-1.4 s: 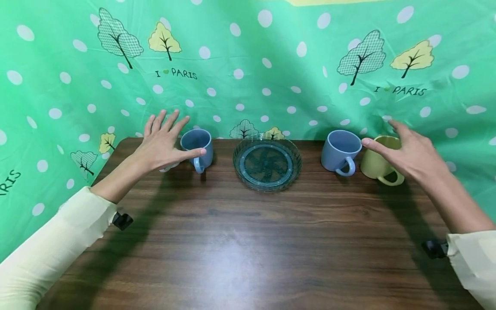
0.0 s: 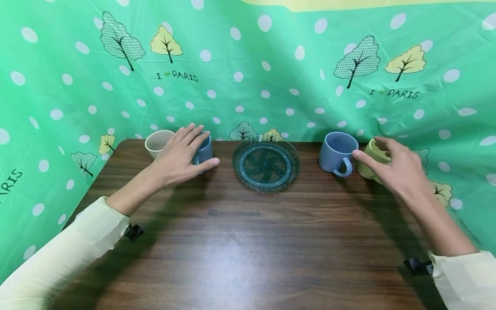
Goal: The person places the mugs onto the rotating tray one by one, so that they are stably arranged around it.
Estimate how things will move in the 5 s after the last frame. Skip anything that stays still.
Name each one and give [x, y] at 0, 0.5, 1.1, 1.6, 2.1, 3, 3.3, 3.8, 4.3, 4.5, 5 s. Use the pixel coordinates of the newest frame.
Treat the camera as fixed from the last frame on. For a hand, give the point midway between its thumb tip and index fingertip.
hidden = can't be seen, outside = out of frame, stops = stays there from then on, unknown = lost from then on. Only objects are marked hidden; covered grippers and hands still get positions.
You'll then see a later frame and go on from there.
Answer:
blue mug: [338, 153] [338, 153] [338, 153] [338, 153] [338, 153] [338, 153] [338, 152] [339, 152] [332, 149] [327, 151] [319, 148]
left hand: [220, 147] [231, 152] [237, 158] [241, 165] [245, 172] unknown
right hand: [378, 143] [366, 155] [357, 162] [354, 164] [353, 164] [349, 165] [350, 166] [357, 164] [353, 161] [348, 163] [341, 162]

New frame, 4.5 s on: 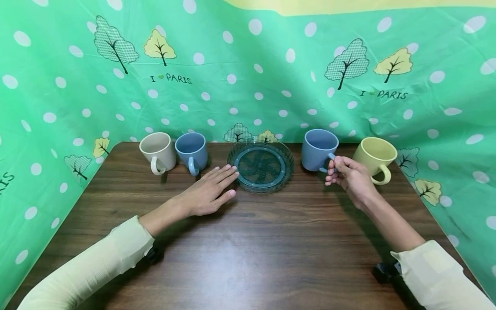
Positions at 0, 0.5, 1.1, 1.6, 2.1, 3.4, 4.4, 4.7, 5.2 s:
blue mug: [319, 151] [312, 149] [301, 148] [286, 152] [274, 158] [258, 163] [254, 163] stops
right hand: [340, 162] [333, 161] [323, 161] [310, 165] [299, 170] [279, 181] [272, 183] stops

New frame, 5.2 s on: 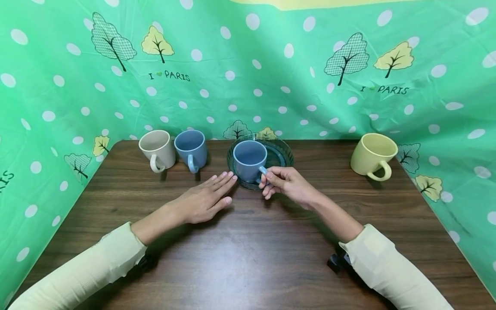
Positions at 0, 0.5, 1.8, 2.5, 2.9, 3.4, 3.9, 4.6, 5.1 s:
right hand: [271, 181] [274, 180] [322, 166] [371, 162] [392, 162] [398, 167] unknown

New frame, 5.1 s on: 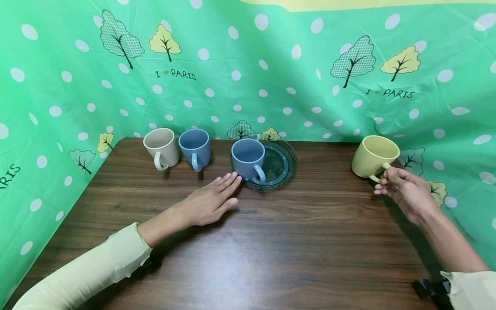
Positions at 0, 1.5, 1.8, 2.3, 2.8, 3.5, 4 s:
yellow mug: [375, 158] [348, 157] [342, 157] [332, 158] [327, 155] [321, 150] [316, 149]
right hand: [396, 174] [373, 174] [366, 174] [357, 174] [352, 172] [348, 168] [343, 165]

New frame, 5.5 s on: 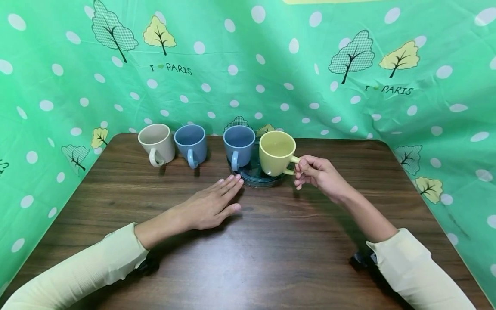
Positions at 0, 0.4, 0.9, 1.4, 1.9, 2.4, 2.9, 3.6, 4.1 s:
blue mug: [239, 146] [239, 146] [239, 146] [239, 146] [239, 142] [239, 140] [240, 138] stops
yellow mug: [277, 153] [271, 156] [265, 159] [261, 161] [260, 161] [257, 160] [254, 160] stops
right hand: [305, 167] [301, 170] [296, 172] [293, 172] [289, 169] [287, 168] [290, 167] [301, 162] [301, 164]

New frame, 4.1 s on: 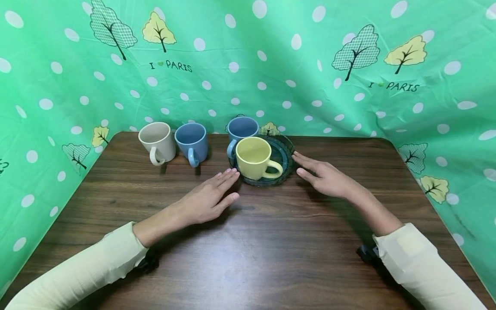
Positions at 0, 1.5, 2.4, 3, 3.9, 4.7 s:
blue mug: [243, 134] [244, 131] [246, 129] [248, 128] [250, 127] [252, 126]
yellow mug: [253, 158] [250, 157] [248, 155] [246, 154] stops
left hand: [245, 185] [196, 165] [202, 157] stops

